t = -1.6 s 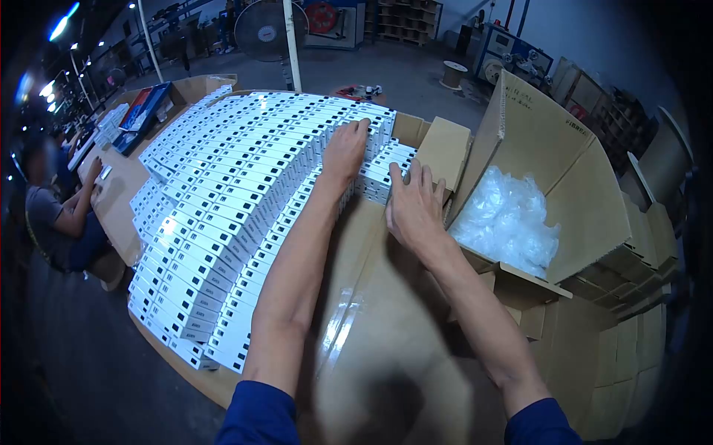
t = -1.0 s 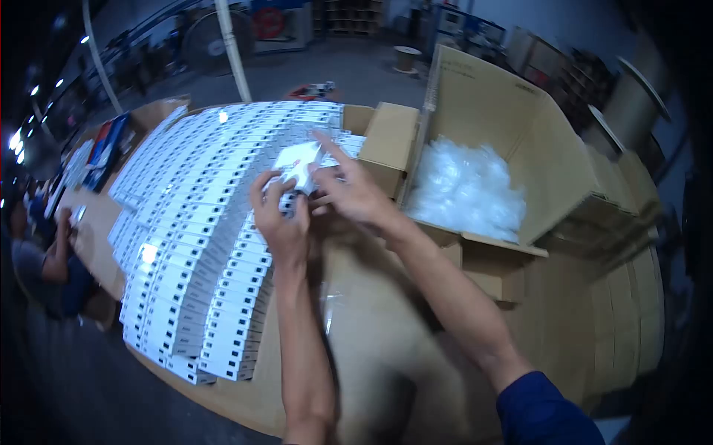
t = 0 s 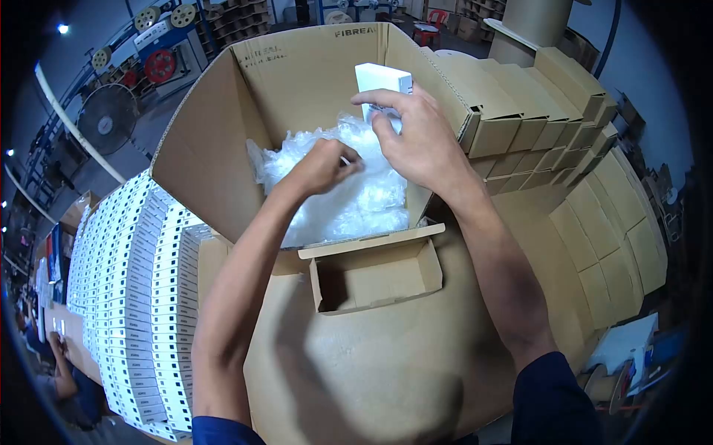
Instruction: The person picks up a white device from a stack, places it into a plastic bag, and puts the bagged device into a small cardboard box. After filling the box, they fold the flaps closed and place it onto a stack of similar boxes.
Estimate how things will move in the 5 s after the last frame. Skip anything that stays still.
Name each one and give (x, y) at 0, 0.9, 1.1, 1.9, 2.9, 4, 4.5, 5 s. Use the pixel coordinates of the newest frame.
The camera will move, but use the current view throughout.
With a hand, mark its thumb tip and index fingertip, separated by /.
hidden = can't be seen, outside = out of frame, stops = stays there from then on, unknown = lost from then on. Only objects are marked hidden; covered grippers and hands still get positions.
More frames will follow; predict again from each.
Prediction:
white square device with logo: (383, 91) (356, 89) (352, 82) (424, 336) (434, 364) (434, 373) (460, 402) (409, 411)
clear plastic bag: (354, 169) (318, 121) (319, 130) (403, 374) (400, 391) (389, 387) (393, 410) (388, 411)
left hand: (358, 170)/(359, 163) (273, 97)/(249, 96) (282, 91)/(268, 104) (324, 397)/(318, 401) (396, 401)/(388, 397) (398, 399)/(386, 378) (393, 406)/(370, 408) (390, 413)/(352, 384)
right hand: (380, 117)/(363, 106) (330, 102)/(343, 102) (328, 109)/(337, 107) (431, 346)/(416, 344) (418, 387)/(422, 378) (426, 396)/(427, 392) (471, 407)/(485, 401) (423, 429)/(421, 429)

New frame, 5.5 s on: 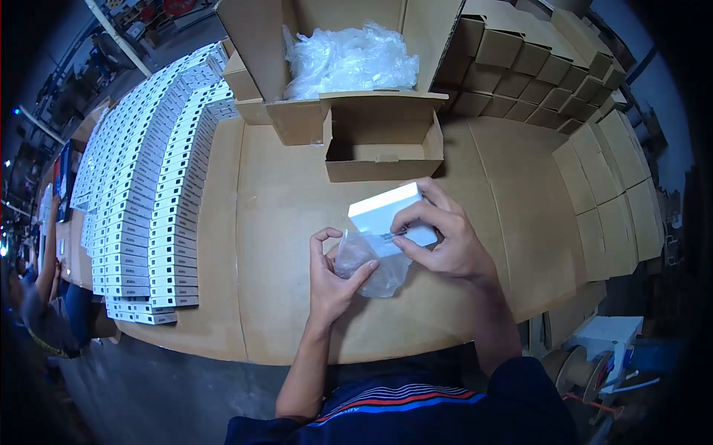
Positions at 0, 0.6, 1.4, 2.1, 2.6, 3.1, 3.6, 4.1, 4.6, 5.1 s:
white square device with logo: (390, 220) (371, 216) (353, 221) (370, 241) (381, 247) (377, 242) (381, 250) (380, 241) (411, 133) (431, 142)
clear plastic bag: (371, 265) (365, 261) (361, 253) (370, 235) (378, 241) (376, 239) (377, 248) (378, 242) (410, 131) (430, 141)
left hand: (375, 263)/(339, 233) (366, 255)/(322, 223) (334, 237)/(346, 227) (331, 235)/(339, 213) (360, 236)/(370, 234) (354, 227)/(368, 233) (378, 260)/(366, 222) (371, 250)/(364, 223) (354, 199)/(334, 154) (355, 199)/(330, 162)
right hand: (401, 245)/(398, 228) (379, 240)/(374, 216) (402, 222)/(396, 200) (403, 229)/(403, 220) (407, 236)/(409, 233) (396, 261)/(389, 249) (389, 262)/(388, 240) (406, 249)/(406, 234) (419, 149)/(426, 137) (432, 142)/(438, 141)

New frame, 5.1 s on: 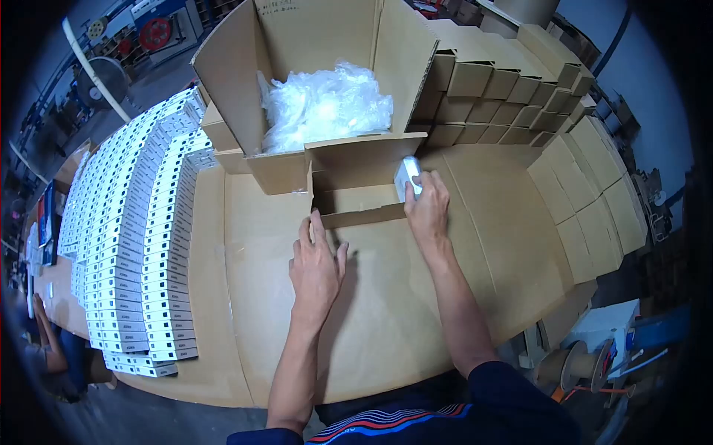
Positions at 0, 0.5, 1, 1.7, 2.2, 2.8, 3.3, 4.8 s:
white square device with logo: hidden hidden (167, 122) (164, 139) (192, 152) (385, 34) (410, 86) (411, 279)
clear plastic bag: hidden hidden hidden hidden hidden (344, 98) (324, 92) (385, 309)
left hand: (342, 247)/(314, 213) (252, 240)/(236, 215) (171, 131)/(166, 110) (162, 144)/(159, 133) (202, 193)/(185, 189) (355, 100)/(346, 89) (272, 81)/(270, 89) (371, 285)/(362, 284)
right hand: (410, 183)/(416, 181) (378, 189)/(388, 156) (193, 157)/(183, 135) (175, 147)/(163, 119) (196, 165)/(192, 167) (374, 34)/(365, 35) (366, 117)/(389, 78) (403, 305)/(407, 298)

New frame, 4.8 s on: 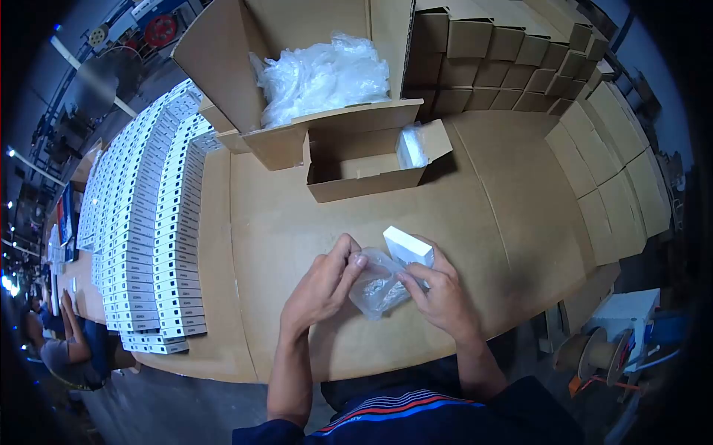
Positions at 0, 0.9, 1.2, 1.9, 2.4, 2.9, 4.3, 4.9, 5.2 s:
white square device with logo: (409, 251) (448, 222) (382, 242) (359, 245) (366, 253) (380, 268) (365, 270) stops
clear plastic bag: (379, 284) (376, 272) (377, 278) (366, 272) (366, 267) (376, 271) (359, 265) (362, 269) (367, 272)
left hand: (362, 257)/(354, 257) (380, 290)/(364, 269) (381, 289)/(368, 262) (337, 266)/(355, 259) (326, 264)/(336, 243) (336, 276)/(343, 239) (321, 252)/(347, 252) (363, 281)/(358, 258) (364, 280)/(361, 262)
right hand: (400, 280)/(405, 273) (461, 234)/(481, 197) (406, 245)/(394, 248) (389, 235)/(376, 211) (398, 252)/(390, 243) (408, 251)/(403, 254) (374, 281)/(369, 261) (377, 279)/(371, 260) (393, 280)/(376, 267)

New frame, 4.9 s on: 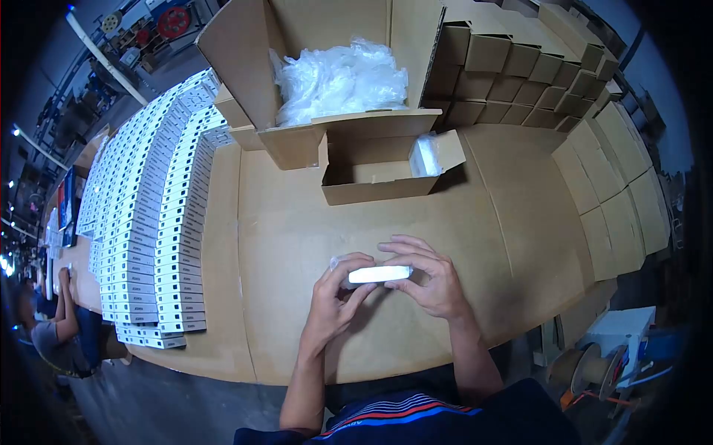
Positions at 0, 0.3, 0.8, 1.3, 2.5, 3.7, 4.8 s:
white square device with logo: (379, 275) (381, 275) (419, 144) (416, 158) stops
clear plastic bag: (372, 274) (377, 276) (417, 138) (414, 155) stops
white square device with logo: hidden hidden hidden hidden (185, 98) outside (423, 160)
left hand: (373, 285)/(370, 262) (375, 284)/(372, 266) (349, 230)/(335, 185) (345, 234)/(328, 187) (189, 101)/(190, 89) (362, 82)/(359, 72) (282, 178)/(299, 163)
right hand: (389, 284)/(384, 265) (405, 286)/(389, 272) (428, 164)/(435, 151) (414, 164)/(418, 160) (209, 140)/(195, 117) (365, 9)/(362, 2) (401, 192)/(398, 190)

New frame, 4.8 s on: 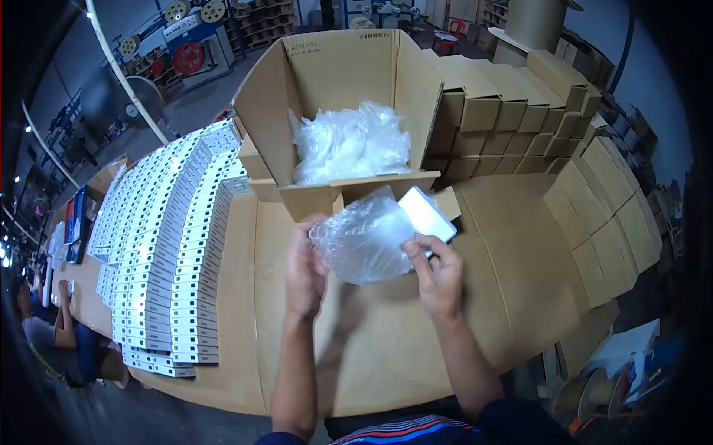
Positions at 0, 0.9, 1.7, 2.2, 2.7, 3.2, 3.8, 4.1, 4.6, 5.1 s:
white square device with logo: (423, 219) (427, 291) (425, 291) (448, 272) (396, 284) (371, 281) (370, 289) (375, 291) (384, 297) (384, 306)
clear plastic bag: (363, 237) (402, 299) (389, 301) (391, 312) (390, 309) (377, 303) (376, 303) (380, 303) (384, 294) (382, 302)
left hand: (310, 234)/(322, 221) (403, 315)/(396, 295) (403, 331)/(391, 299) (401, 331)/(390, 311) (384, 312)/(381, 295) (346, 296)/(365, 289) (340, 290)/(354, 270) (345, 286)/(359, 269) (344, 292)/(358, 270) (378, 302)/(371, 285)
right hand: (405, 246)/(403, 245) (407, 318)/(415, 310) (407, 319)/(417, 309) (457, 285)/(453, 283) (403, 300)/(397, 283) (400, 296)/(404, 291) (400, 298)/(400, 291) (403, 296)/(404, 291) (415, 300)/(417, 297) (407, 293)/(410, 294)

